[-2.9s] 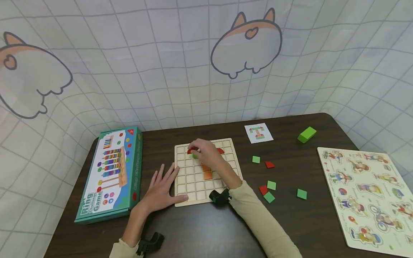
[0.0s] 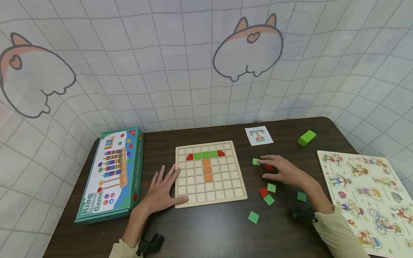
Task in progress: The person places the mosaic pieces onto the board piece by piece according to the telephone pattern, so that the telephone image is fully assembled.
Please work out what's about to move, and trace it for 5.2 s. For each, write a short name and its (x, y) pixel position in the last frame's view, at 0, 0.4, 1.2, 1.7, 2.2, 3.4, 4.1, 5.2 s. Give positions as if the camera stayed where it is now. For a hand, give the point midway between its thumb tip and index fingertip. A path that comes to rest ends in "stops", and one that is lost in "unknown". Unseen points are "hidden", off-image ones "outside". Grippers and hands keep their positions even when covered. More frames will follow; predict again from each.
green square tile: (269, 199) (269, 199) (269, 199) (269, 199) (269, 199) (268, 199) (261, 205) (199, 187)
right hand: (258, 167) (256, 167) (265, 169) (271, 176) (263, 185) (268, 197) (264, 206) (200, 189)

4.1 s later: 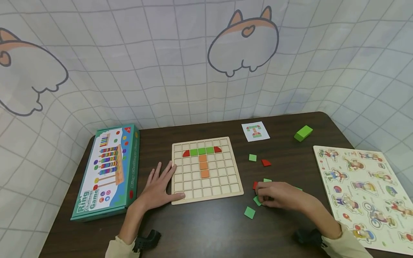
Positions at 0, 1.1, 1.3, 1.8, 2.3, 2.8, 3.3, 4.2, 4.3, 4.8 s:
green square tile: (257, 201) (195, 184) (195, 183) (195, 183) (199, 182) (206, 177) (197, 184) stops
right hand: (260, 202) (196, 186) (196, 186) (196, 185) (200, 181) (207, 178) (199, 185) (201, 182) (210, 178) (249, 191)

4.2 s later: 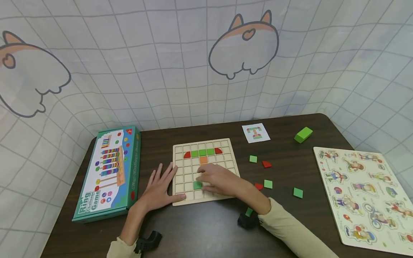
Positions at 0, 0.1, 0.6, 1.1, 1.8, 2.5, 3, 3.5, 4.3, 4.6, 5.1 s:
green square tile: (249, 211) (249, 211) (249, 211) (250, 215) (245, 210) (206, 184) stops
right hand: (202, 183) (210, 179) (250, 192) (249, 217) (243, 207) (208, 183) (206, 184) (207, 185) (274, 173) (286, 182) (292, 194)

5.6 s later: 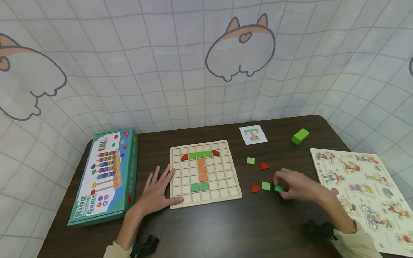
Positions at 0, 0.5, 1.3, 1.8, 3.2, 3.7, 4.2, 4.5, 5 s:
green square tile: (279, 188) (238, 181) (212, 185) stops
red quarter-circle tile: (264, 166) (264, 166) (264, 166) (264, 166) (262, 166) (262, 165) (250, 163) (219, 172) (211, 176)
right hand: (275, 187) (237, 181) (211, 185) (211, 185) (261, 164) (259, 164) (246, 164) (218, 170) (209, 174)

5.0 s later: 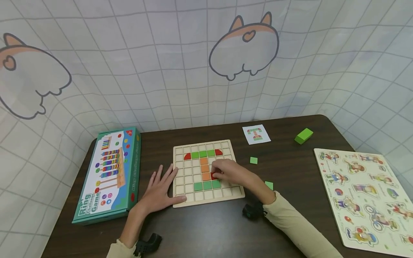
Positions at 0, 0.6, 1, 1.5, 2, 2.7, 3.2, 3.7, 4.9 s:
red quarter-circle tile: (258, 189) (258, 189) (258, 189) (257, 189) (258, 188) (203, 171) (199, 174) (197, 178) (198, 178)
right hand: (212, 174) (231, 169) (254, 184) (254, 188) (254, 190) (200, 175) (196, 177) (196, 178) (267, 189)

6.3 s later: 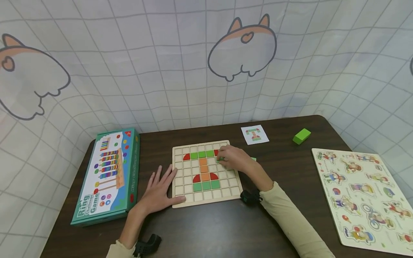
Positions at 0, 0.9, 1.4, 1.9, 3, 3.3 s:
light green square tile: (254, 159) (254, 159) (254, 159) (252, 161) (191, 164) (188, 164)
right hand: (218, 161) (201, 175) (201, 178) (247, 161) (193, 164) (189, 165)

